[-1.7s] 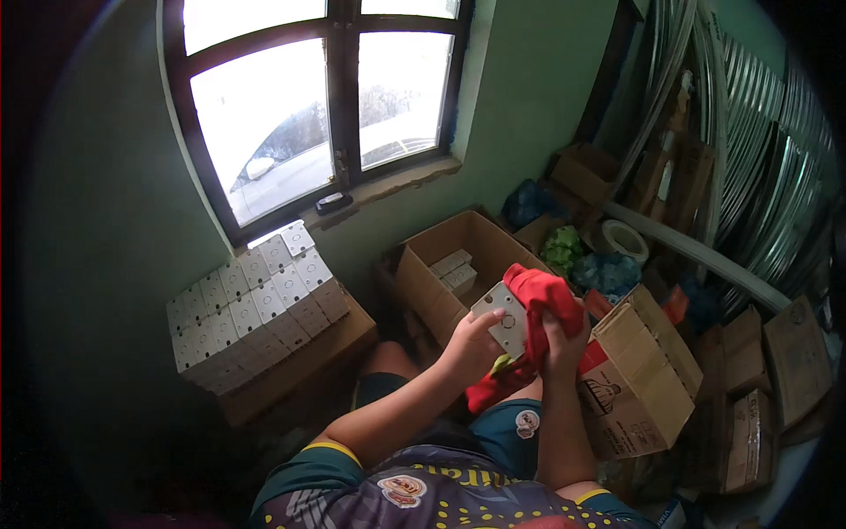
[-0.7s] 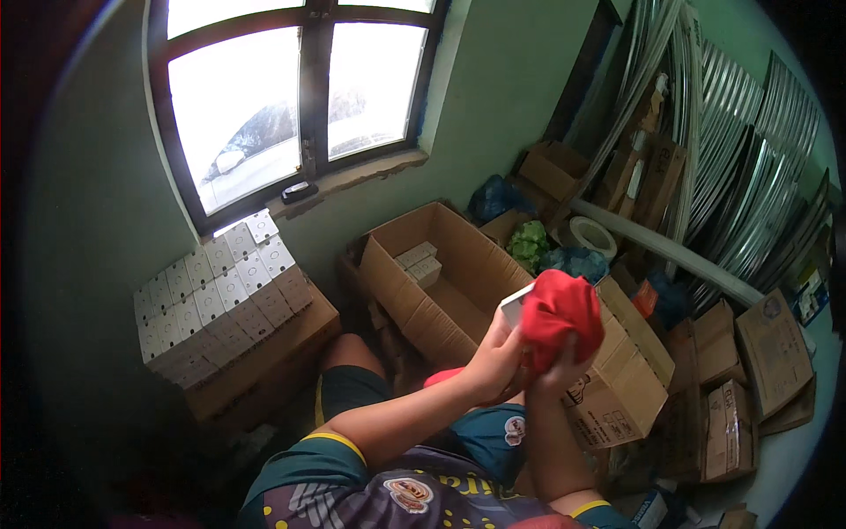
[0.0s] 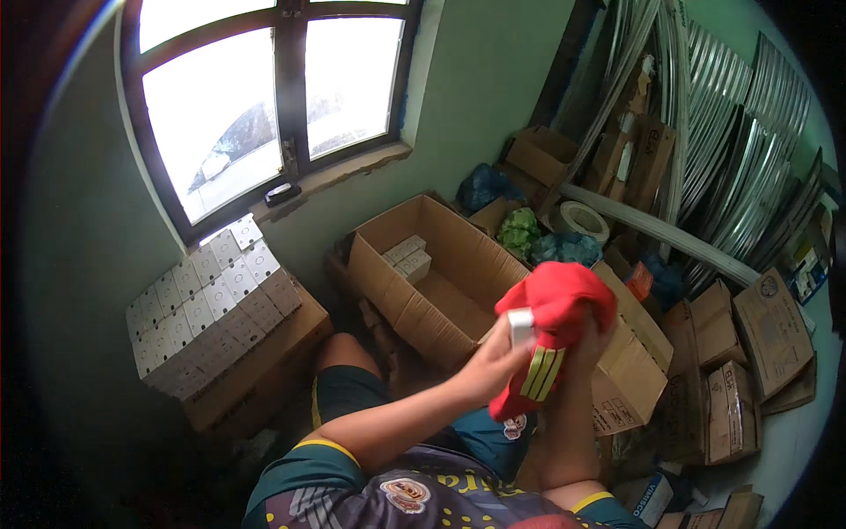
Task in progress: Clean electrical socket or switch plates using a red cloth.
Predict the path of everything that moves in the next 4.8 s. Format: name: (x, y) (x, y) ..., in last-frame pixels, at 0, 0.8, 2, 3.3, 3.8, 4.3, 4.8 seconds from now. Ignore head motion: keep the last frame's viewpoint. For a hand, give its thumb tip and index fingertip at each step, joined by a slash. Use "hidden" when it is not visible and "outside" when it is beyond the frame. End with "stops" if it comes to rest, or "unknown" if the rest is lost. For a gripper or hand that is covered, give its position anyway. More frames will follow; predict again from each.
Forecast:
red cloth: (553, 317) (556, 316) (471, 316) (473, 336) (459, 337) (453, 312) (464, 319)
white plastic socket box: (522, 328) (459, 319) (445, 321) (440, 315) (437, 321) (442, 352) (442, 348)
left hand: (530, 340)/(533, 313) (445, 292)/(456, 284) (446, 299)/(448, 271) (421, 283)/(433, 273) (409, 284)/(428, 271) (449, 306)/(417, 253) (428, 308)/(427, 271)
right hand: (574, 309)/(574, 286) (594, 289)/(584, 281) (462, 347)/(506, 291) (466, 336)/(485, 312) (469, 357)/(473, 312) (452, 351)/(457, 330) (457, 344)/(486, 291)

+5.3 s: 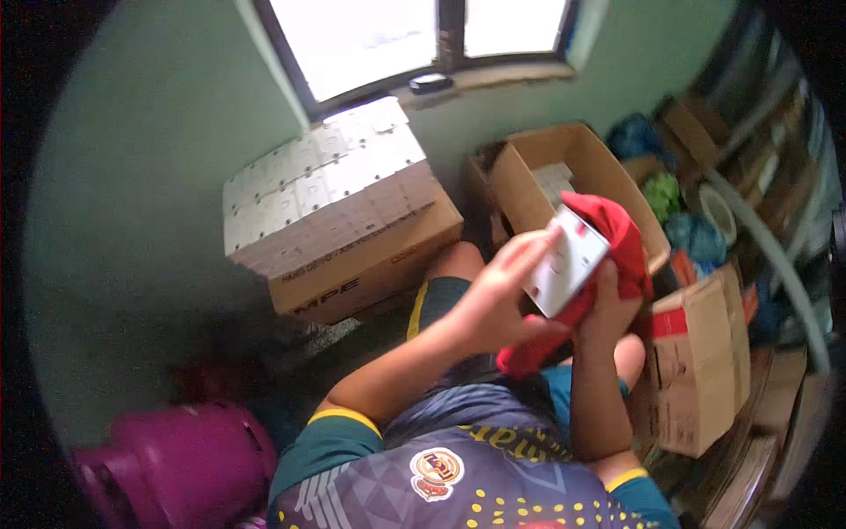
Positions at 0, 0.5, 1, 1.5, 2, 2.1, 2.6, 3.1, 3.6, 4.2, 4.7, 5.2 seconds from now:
red cloth: (611, 258) (684, 292) (704, 371) (704, 368) (705, 365) (703, 363) (701, 360) (704, 363) (700, 364) (712, 338) (709, 329) (714, 323)
white plastic socket box: (566, 262) (316, 169) (199, 171) (219, 185) (223, 186) (223, 188) (216, 190) (221, 187) (218, 187) (220, 198) stops
left hand: (559, 334)/(552, 225) (317, 223)/(320, 168) (211, 181)/(191, 171) (233, 194)/(204, 184) (239, 195)/(207, 184) (240, 196)/(208, 183) (237, 198)/(201, 182) (239, 197)/(198, 182) (238, 188)/(194, 181) (603, 194)/(611, 167) (557, 206)/(558, 192) (564, 188)/(567, 174)
right hand: (602, 260)/(616, 240) (725, 304)/(727, 291) (724, 352)/(735, 348) unknown

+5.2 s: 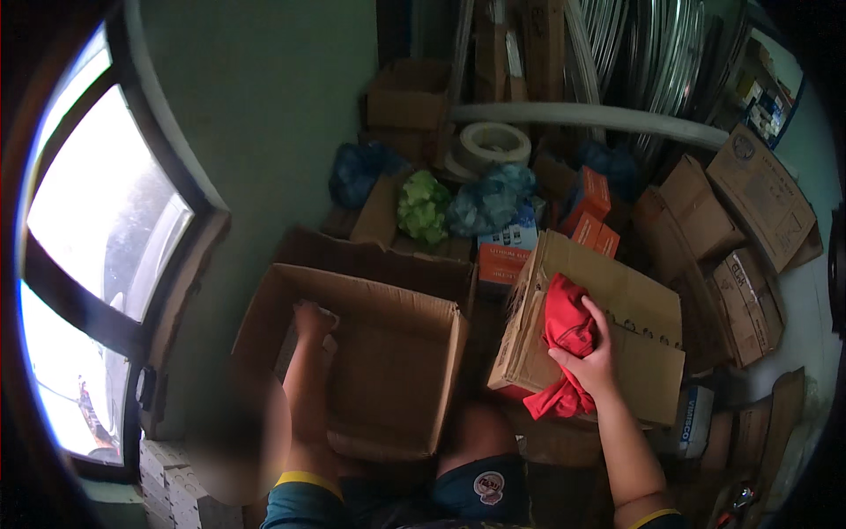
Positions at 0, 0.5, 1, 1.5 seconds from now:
red cloth: (567, 341) (544, 361) outside outside
white plastic socket box: (325, 320) (356, 412) outside (319, 525)
left hand: (324, 317)/(315, 300) (368, 444)/(337, 392) outside/(290, 495) (314, 528)/(308, 493)
right hand: (560, 345)/(586, 304) (569, 356)/(551, 335) outside/(392, 527) outside

